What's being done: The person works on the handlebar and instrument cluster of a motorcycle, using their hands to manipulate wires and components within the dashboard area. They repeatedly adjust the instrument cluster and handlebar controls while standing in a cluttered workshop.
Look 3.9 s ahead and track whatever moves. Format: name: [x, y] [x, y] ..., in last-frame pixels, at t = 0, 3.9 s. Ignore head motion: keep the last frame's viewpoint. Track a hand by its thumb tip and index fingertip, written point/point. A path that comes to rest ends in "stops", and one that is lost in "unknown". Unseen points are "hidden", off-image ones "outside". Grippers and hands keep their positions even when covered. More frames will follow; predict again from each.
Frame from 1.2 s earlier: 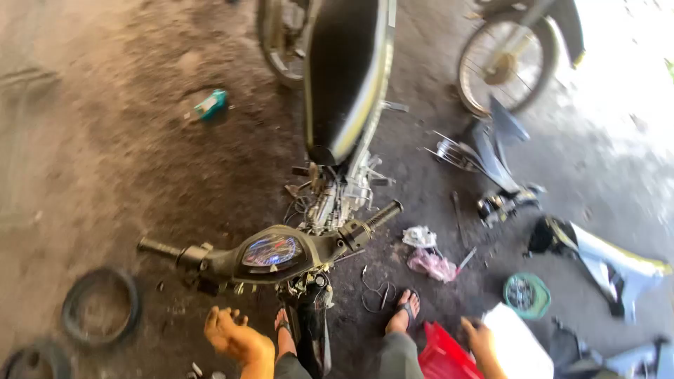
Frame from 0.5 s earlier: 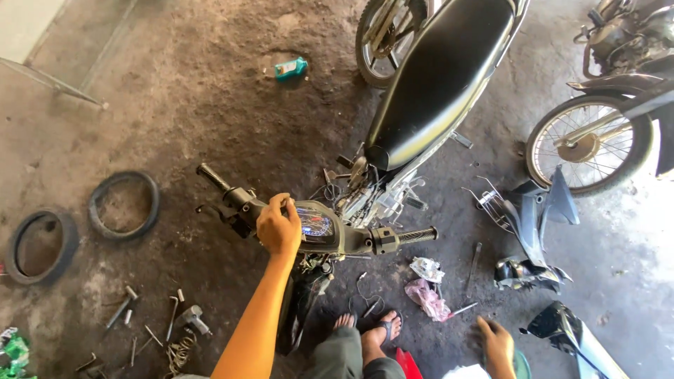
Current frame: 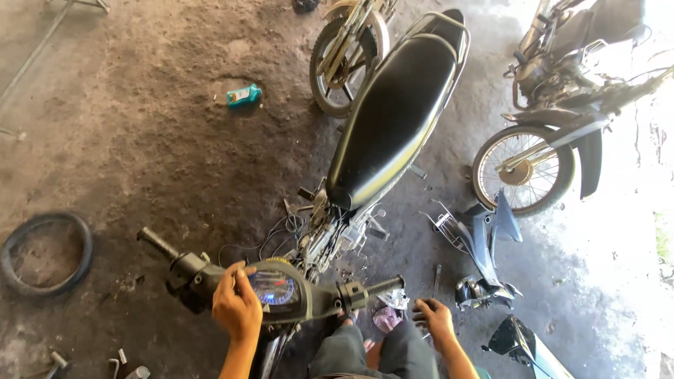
motorcycle handlebar with instrument cluster: [272, 290] [279, 268]
left hand: [240, 268]/[242, 261] [294, 256]/[267, 288]
right hand: [419, 299]/[415, 299] [407, 196]/[406, 195]

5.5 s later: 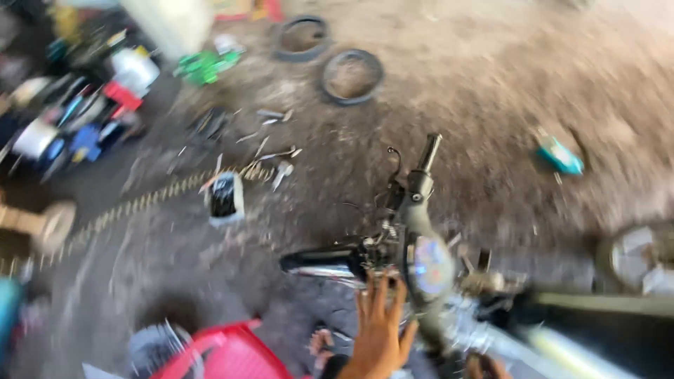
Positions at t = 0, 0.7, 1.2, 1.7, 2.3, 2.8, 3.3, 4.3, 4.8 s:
motorcycle handlebar with instrument cluster: [428, 265] [416, 252] [427, 250] [423, 259] [418, 261] [414, 259] [409, 254] stops
bundle of wires with connectors: [377, 253] [377, 253] [379, 252] [370, 255] [363, 266] [360, 273] [356, 266] stops
left hand: [411, 322]/[387, 281] [311, 272]/[315, 266] [376, 260]/[376, 254] [387, 274]/[378, 265] [380, 270]/[384, 269] [379, 278]/[381, 276] [384, 278]/[384, 276] stops
right hand: [464, 356]/[470, 350] [443, 336]/[449, 330] [453, 338]/[466, 334] [387, 316]/[403, 324] [370, 281]/[379, 279] [383, 292]/[386, 286] [373, 288]/[379, 285] [374, 288]/[385, 292] [375, 285]/[385, 295]

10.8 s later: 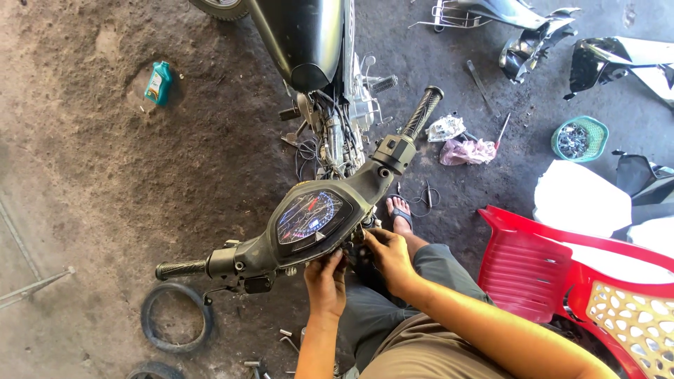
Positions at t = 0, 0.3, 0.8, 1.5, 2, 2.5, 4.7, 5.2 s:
motorcycle handlebar with instrument cluster: [310, 217] [309, 217] [311, 216] [312, 216] [312, 217] [316, 218] [360, 259] [358, 255]
left hand: [337, 252]/[329, 241] [336, 252]/[331, 241] [336, 254]/[328, 241] [340, 250]/[323, 242] [337, 248]/[323, 243] [340, 247]/[334, 256] unknown
right hand: [363, 234]/[356, 233] [354, 232]/[348, 234] [357, 230]/[352, 230] [353, 229]/[349, 228] [351, 229]/[348, 224] [350, 232]/[352, 224] [388, 262]/[393, 236] unknown

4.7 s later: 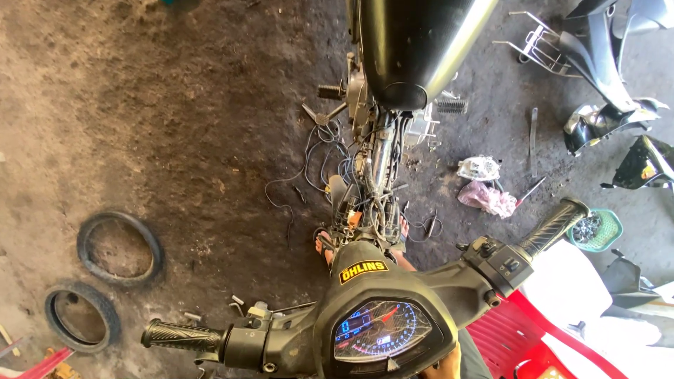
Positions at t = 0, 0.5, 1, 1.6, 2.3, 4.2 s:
motorcycle handlebar with instrument cluster: [382, 332] [384, 331] [386, 330] [376, 314] [379, 309] [391, 336]

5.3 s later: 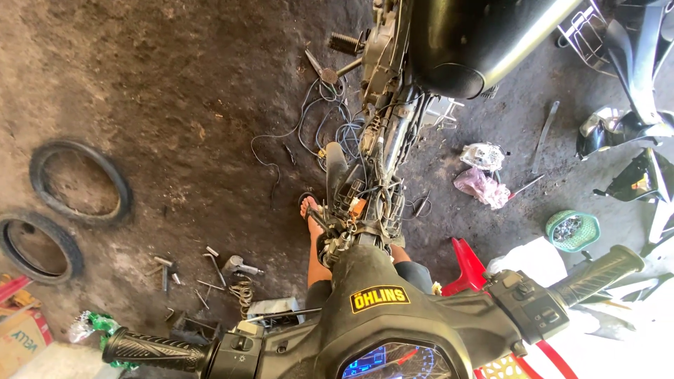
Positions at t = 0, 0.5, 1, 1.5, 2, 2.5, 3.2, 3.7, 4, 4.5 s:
motorcycle handlebar with instrument cluster: [392, 363] [403, 364] [393, 346] [373, 321] [379, 326] [386, 334] [382, 323] [377, 323] [377, 327] [385, 341]
right hand: [383, 257]/[385, 245] [387, 255]/[389, 250] [424, 289]/[412, 284] [427, 342]/[421, 324] [427, 360]/[421, 346] [424, 366]/[423, 349] [409, 347]/[413, 340] [414, 353]/[415, 345] [426, 365]/[423, 345] [432, 378]/[424, 359]

